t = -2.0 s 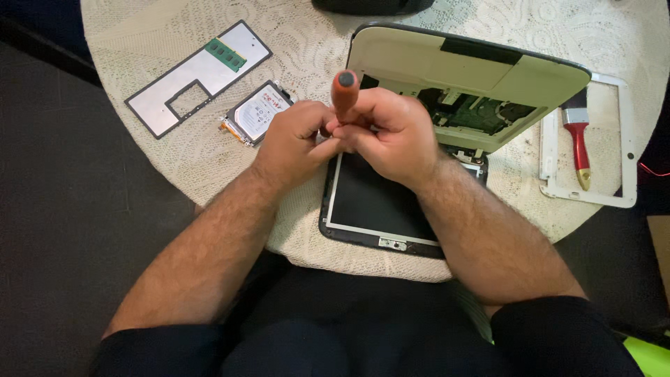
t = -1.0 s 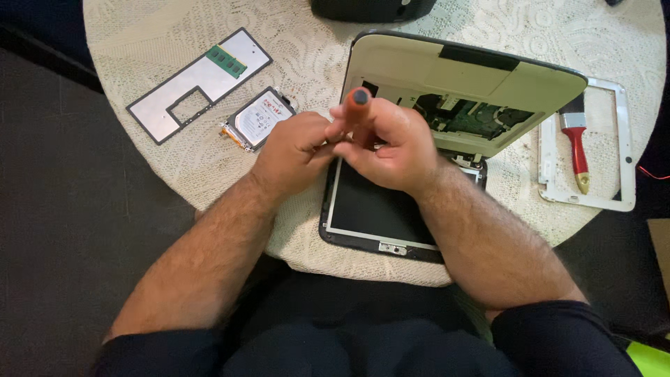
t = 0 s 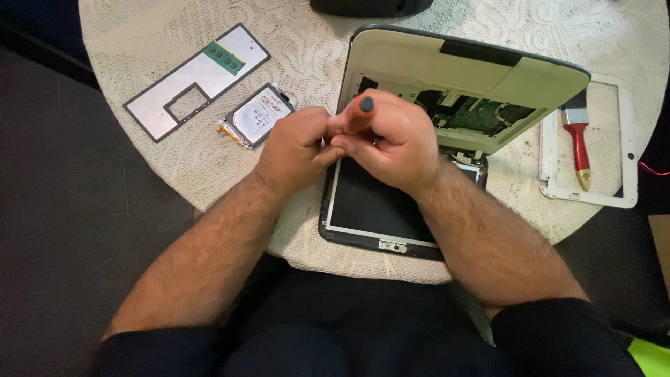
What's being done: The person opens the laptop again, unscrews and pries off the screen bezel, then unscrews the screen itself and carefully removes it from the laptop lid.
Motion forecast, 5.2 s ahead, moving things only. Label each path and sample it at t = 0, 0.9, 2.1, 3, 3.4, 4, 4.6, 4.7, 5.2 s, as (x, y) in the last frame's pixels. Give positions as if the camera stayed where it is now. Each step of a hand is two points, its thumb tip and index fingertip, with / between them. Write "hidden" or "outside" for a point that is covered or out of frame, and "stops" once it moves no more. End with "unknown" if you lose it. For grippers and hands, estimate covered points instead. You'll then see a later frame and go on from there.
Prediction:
orange-handled screwdriver: (356, 118) (316, 100) (208, 66) (255, 85) (272, 89) (415, 233) (348, 222) (350, 219) (356, 213)
left hand: (352, 143)/(329, 142) (339, 136)/(336, 136) (293, 97)/(292, 97) (329, 128)/(330, 127) (335, 131)/(339, 130) (367, 229)/(370, 227) (316, 239)/(309, 221) (317, 239)/(311, 224) (316, 237)/(311, 227)
right hand: (330, 135)/(341, 131) (374, 110)/(358, 80) (371, 128)/(377, 129) (530, 159)/(537, 162) (565, 154)/(563, 154) (387, 237)/(380, 223) (337, 231)/(372, 201) (336, 231)/(371, 200) (335, 228)/(373, 206)

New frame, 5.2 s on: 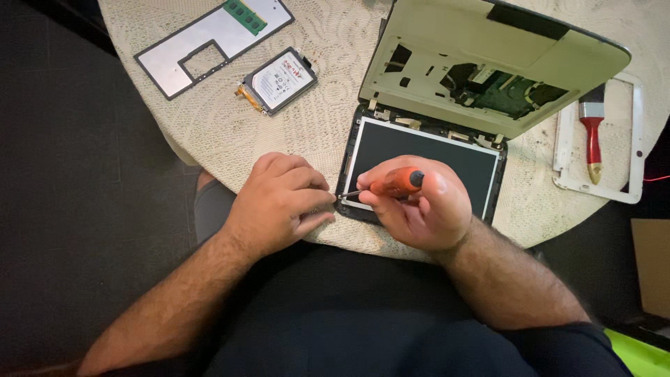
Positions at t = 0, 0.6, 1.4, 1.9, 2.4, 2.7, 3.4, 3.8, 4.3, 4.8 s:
orange-handled screwdriver: (384, 186) (379, 196) (379, 180) (368, 184) (368, 178) (369, 178) (363, 181) (370, 179) (336, 187) (239, 135)
left hand: (333, 213)/(329, 201) (345, 202)/(364, 190) (366, 199)/(345, 191) (355, 195)/(342, 203) (362, 198)/(345, 194) (356, 192)/(341, 200) (345, 187)/(340, 199) (360, 197)/(342, 194) (359, 201)/(347, 199) (325, 170)/(316, 163)
right hand: (366, 199)/(426, 170) (357, 201)/(364, 196) (342, 199)/(351, 189) (350, 195)/(349, 176) (348, 193)/(350, 199) (344, 199)/(341, 193) (346, 193)/(345, 177) (352, 195)/(352, 190) (373, 177)/(365, 153) (373, 162)/(365, 148)

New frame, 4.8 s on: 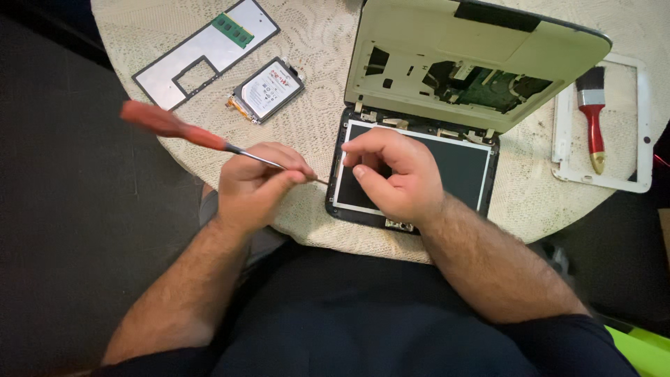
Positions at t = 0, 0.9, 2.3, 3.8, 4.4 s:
orange-handled screwdriver: (222, 145) (229, 138) (275, 123) (314, 131) (314, 131)
tiny screw: (327, 183) (339, 162) hidden hidden hidden
left hand: (309, 174)/(300, 167) (292, 154)/(283, 148) (315, 166)/(324, 158) (344, 209)/(354, 176) (346, 213)/(360, 164)
right hand: (355, 164)/(345, 150) (342, 163)/(338, 168) (561, 140)/(564, 137) (463, 280)/(457, 258) (505, 247)/(499, 231)

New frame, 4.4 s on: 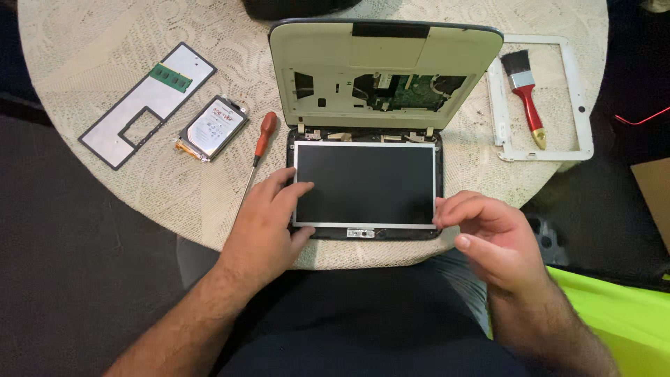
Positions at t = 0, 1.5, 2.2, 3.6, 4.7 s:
laptop LCD screen panel: (364, 184) (379, 181) (403, 168) (404, 189) (416, 204)
red-handled paintbrush: (526, 96) (526, 96) (526, 96) (526, 96) (598, 140)
left hand: (306, 232)/(308, 183) (335, 186)/(299, 124) (356, 161)/(360, 156) (338, 183)/(352, 181) (345, 194)/(355, 194)
right hand: (452, 239)/(447, 224) (450, 197)/(446, 201) (459, 185)/(463, 186) (479, 232)/(467, 226) (553, 144)/(545, 129)

